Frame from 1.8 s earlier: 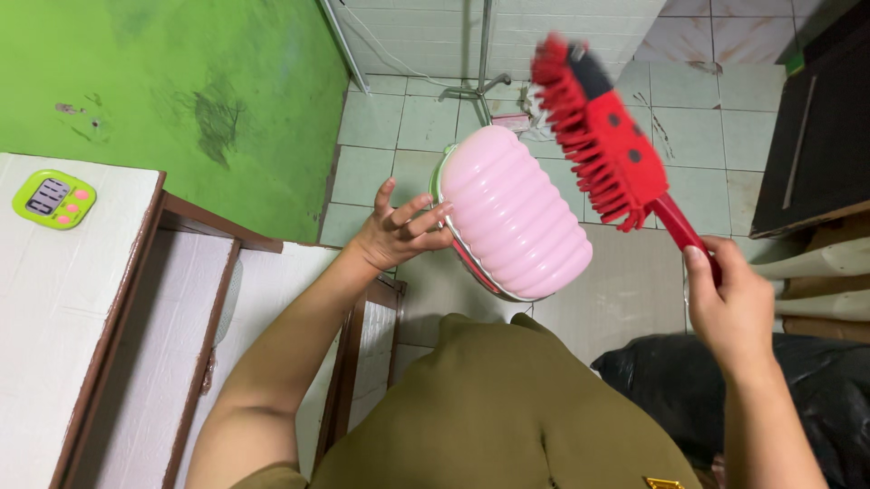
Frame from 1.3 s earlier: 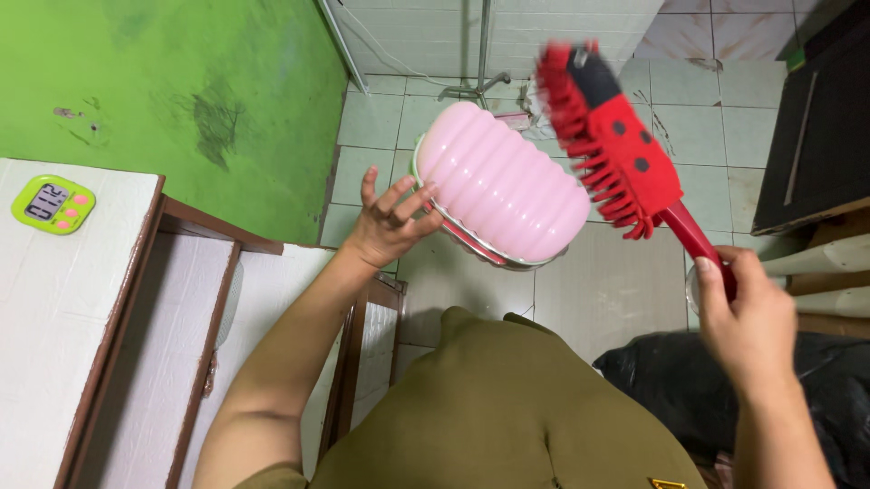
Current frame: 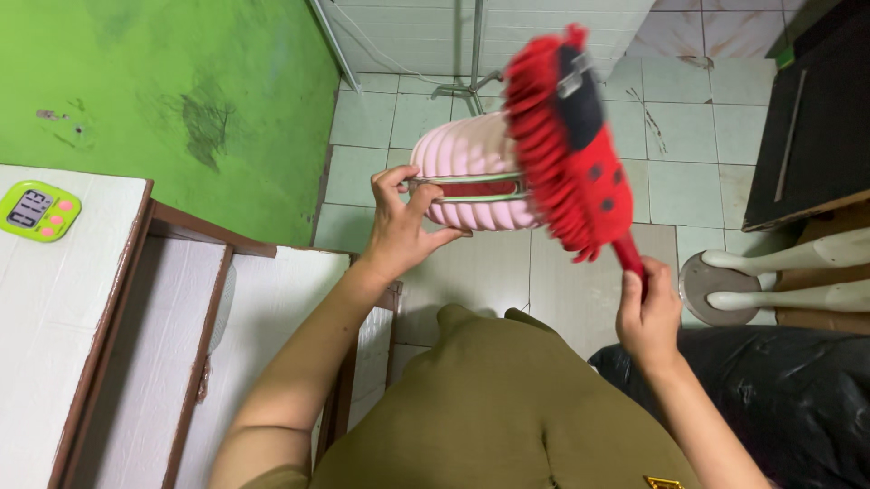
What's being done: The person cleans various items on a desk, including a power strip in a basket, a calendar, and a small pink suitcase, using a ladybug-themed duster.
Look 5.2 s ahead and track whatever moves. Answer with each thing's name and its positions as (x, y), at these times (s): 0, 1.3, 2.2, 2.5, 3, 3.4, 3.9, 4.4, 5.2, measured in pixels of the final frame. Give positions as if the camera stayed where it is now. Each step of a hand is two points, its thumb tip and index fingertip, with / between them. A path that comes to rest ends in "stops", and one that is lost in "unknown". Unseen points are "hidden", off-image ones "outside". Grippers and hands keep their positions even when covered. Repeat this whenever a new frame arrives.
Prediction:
small pink ribbed suitcase: (478, 174) (490, 201) (513, 250) (519, 238) (507, 229) (506, 204) (495, 190) (500, 182) (497, 200)
red ladybug duster: (574, 156) (532, 166) (562, 180) (601, 142) (544, 175) (600, 137) (600, 139) (524, 198) (592, 138)
left hand: (463, 234)/(437, 192) (455, 223)/(463, 197) (453, 234)/(476, 248) (460, 248)/(471, 256) (441, 231)/(457, 239) (433, 225)/(447, 234) (428, 221)/(436, 226) (450, 235)/(446, 225) (446, 247)/(445, 221)
right hand: (632, 272)/(640, 262) (650, 239)/(650, 214) (681, 247)/(687, 220) (710, 238)/(721, 210) (673, 259)/(677, 230) (696, 242)/(711, 221) (699, 247)/(713, 225) (655, 287)/(657, 253) (682, 238)/(691, 213)

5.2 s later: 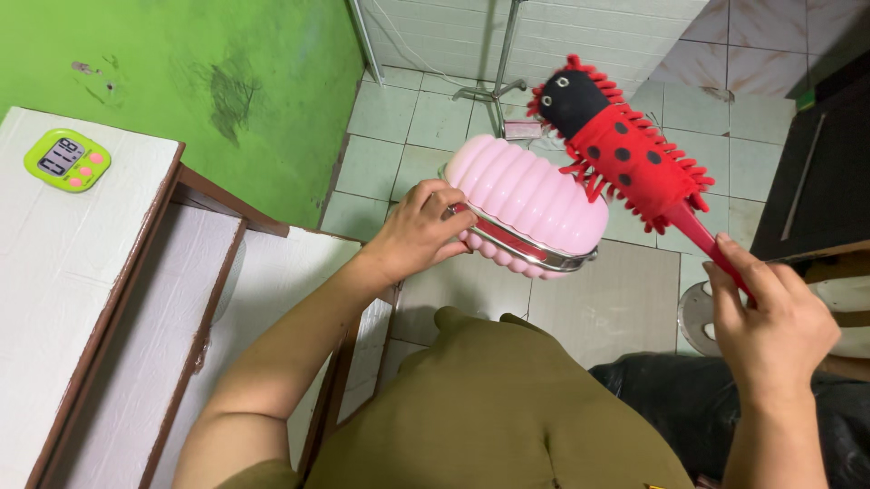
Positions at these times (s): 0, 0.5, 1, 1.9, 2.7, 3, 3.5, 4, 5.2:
small pink ribbed suitcase: (525, 206) (504, 188) (527, 199) (509, 185) (495, 205) (485, 187) (489, 177) (474, 174) (456, 160)
red ladybug duster: (628, 156) (581, 220) (616, 146) (627, 144) (518, 175) (575, 157) (550, 157) (528, 162) (486, 207)
left hand: (466, 248)/(470, 222) (458, 234)/(460, 201) (465, 241)/(465, 214) (476, 240)/(444, 204) (456, 218)/(445, 218) (433, 209)/(443, 217) (442, 207)/(458, 215) (432, 205)/(452, 208) (414, 192)/(443, 191)
right hand: (707, 266)/(720, 243) (711, 300)/(718, 268) (708, 263)/(722, 243) (678, 267)/(696, 251) (610, 274)/(620, 258) (634, 269)/(644, 252) (608, 278)/(616, 252) (601, 280)/(608, 255) (585, 294)/(588, 271)

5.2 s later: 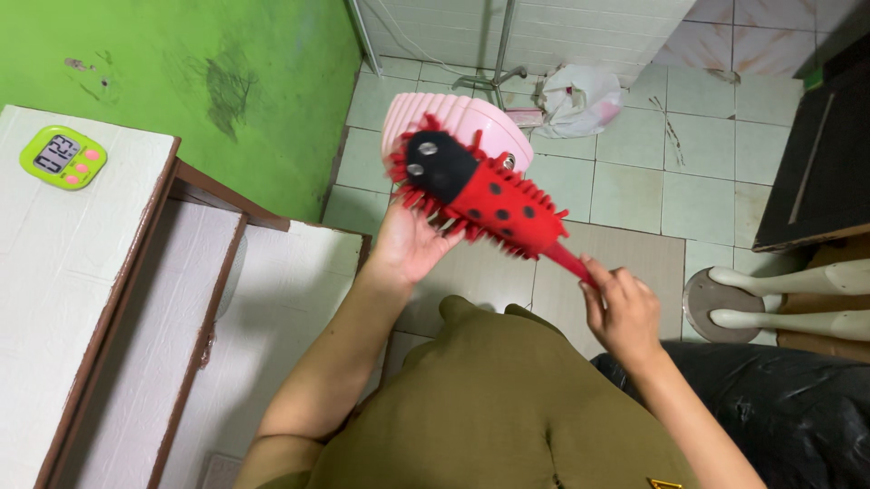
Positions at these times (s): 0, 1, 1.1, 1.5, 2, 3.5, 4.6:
small pink ribbed suitcase: (455, 149) (463, 170) (464, 197) (466, 193) (459, 203) (467, 173) (464, 144)
red ladybug duster: (487, 197) (481, 225) (521, 168) (473, 238) (488, 198) (524, 165) (492, 188)
left hand: (414, 183)/(443, 181) (381, 181)/(434, 186) (388, 188)/(436, 195) (382, 192)/(429, 196) (385, 197)/(428, 207) (455, 238)/(430, 196) (450, 237)/(423, 206)
right hand: (587, 283)/(590, 259) (614, 281)/(612, 264) (622, 263)/(622, 247) (597, 289)/(598, 273) (600, 280)/(601, 265) (618, 265)/(624, 254) (605, 272)/(610, 266)

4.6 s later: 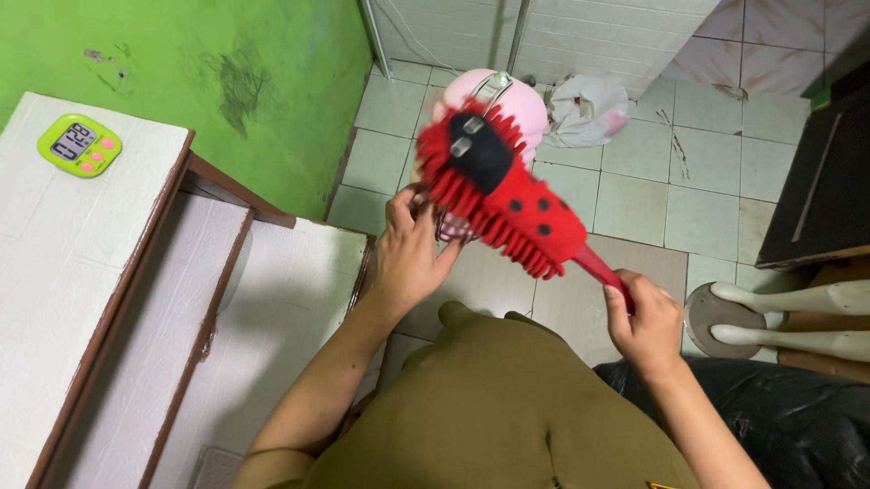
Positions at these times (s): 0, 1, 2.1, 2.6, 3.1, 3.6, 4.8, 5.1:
small pink ribbed suitcase: (481, 149) (480, 153) (489, 159) (490, 143) (490, 165) (470, 137) (475, 168) (480, 191)
red ladybug duster: (506, 194) (583, 152) (610, 145) (608, 138) (544, 155) (527, 162) (499, 219) (599, 155)
left hand: (462, 240)/(437, 209) (469, 244)/(439, 210) (449, 235)/(436, 222) (466, 238)/(441, 208) (484, 233)/(468, 210) (468, 215)/(454, 193) (427, 215)/(441, 204) (440, 220)/(457, 223)
right hand: (615, 283)/(621, 277) (654, 271)/(655, 266) (695, 273)/(690, 270) (677, 271)/(681, 267) (628, 273)/(632, 261) (621, 277)/(626, 258) (601, 295)/(604, 274) (640, 288)/(647, 270)

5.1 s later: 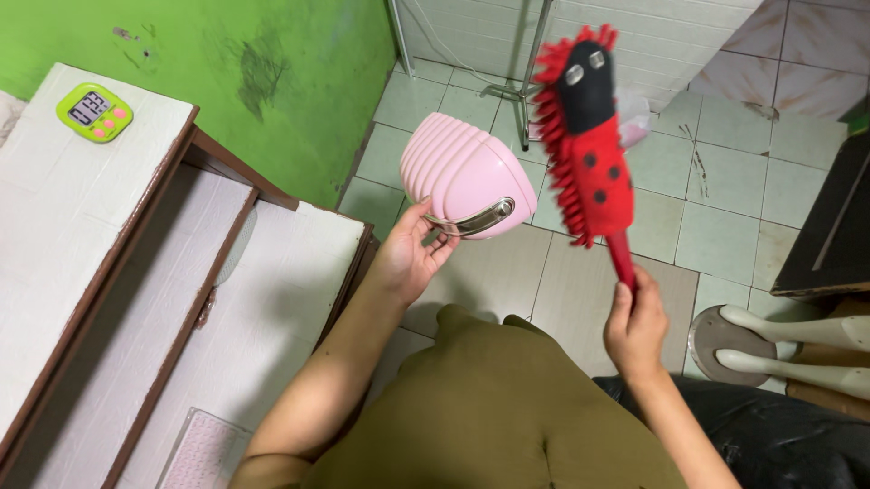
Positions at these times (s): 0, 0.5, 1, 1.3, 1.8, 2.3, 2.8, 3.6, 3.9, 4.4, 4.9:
small pink ribbed suitcase: (468, 177) (487, 200) (477, 210) (518, 220) (487, 210) (494, 253) (535, 253) (562, 245) (567, 268) (580, 277) (580, 281)
red ladybug duster: (589, 149) (601, 160) (635, 158) (661, 131) (557, 175) (597, 127) (608, 116) (608, 111) (594, 117) stops
left hand: (426, 201)/(445, 207) (441, 224)/(466, 238) (478, 270)/(450, 252) (489, 300)/(471, 258) (446, 272)/(457, 242) (438, 296)/(449, 255) (483, 318)/(485, 286) (481, 309)/(435, 243) (416, 262)/(502, 253) (467, 296)/(501, 274) (500, 332)/(478, 235)
right hand: (621, 284)/(629, 266) (637, 295)/(645, 277) (659, 289)/(653, 277) (657, 262)/(641, 262) (629, 303)/(615, 293) (637, 249)/(624, 249) (645, 241)/(601, 251) (688, 271)/(615, 264) (695, 280)/(592, 239) (695, 270)/(601, 236) (675, 249)/(600, 227)

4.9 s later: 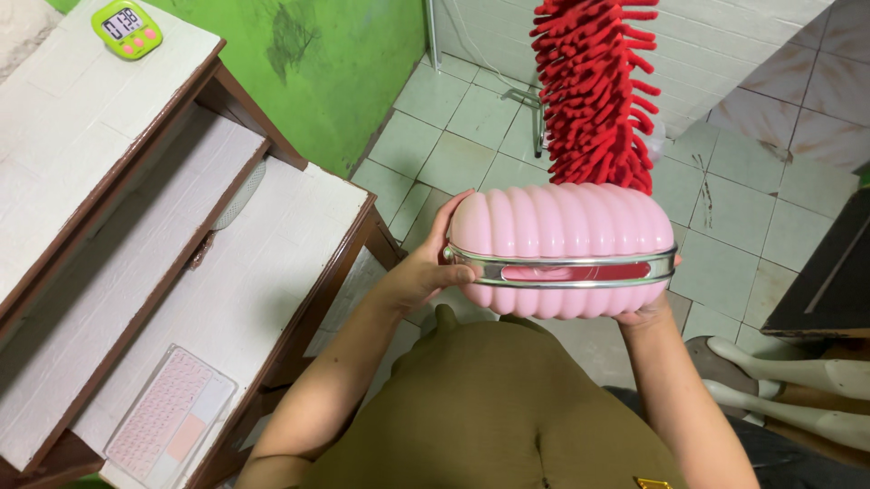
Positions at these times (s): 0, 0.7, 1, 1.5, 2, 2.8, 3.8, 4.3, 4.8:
small pink ribbed suitcase: (561, 250) (560, 249) (536, 233) (449, 184) (506, 211) (520, 237) (459, 221) (505, 259) (486, 246)
red ladybug duster: (595, 98) (588, 90) (601, 80) (593, 217) (499, 177) (546, 113) (538, 196) (519, 155) (608, 132)
left hand: (473, 275)/(470, 193) (442, 241)/(490, 226) (442, 251)/(472, 218) (406, 226)/(410, 184) (476, 268)/(465, 189) (467, 290)/(470, 206) (429, 260)/(427, 191) (429, 277)/(455, 223) (382, 260)/(426, 220)
right hand: (659, 230)/(592, 208) (639, 215)/(594, 205) (644, 219)/(602, 217) (781, 350)/(762, 312) (657, 294)/(641, 247) (647, 209)/(640, 173) (681, 307)/(672, 262) (635, 236)/(626, 200) (753, 266)/(752, 228)

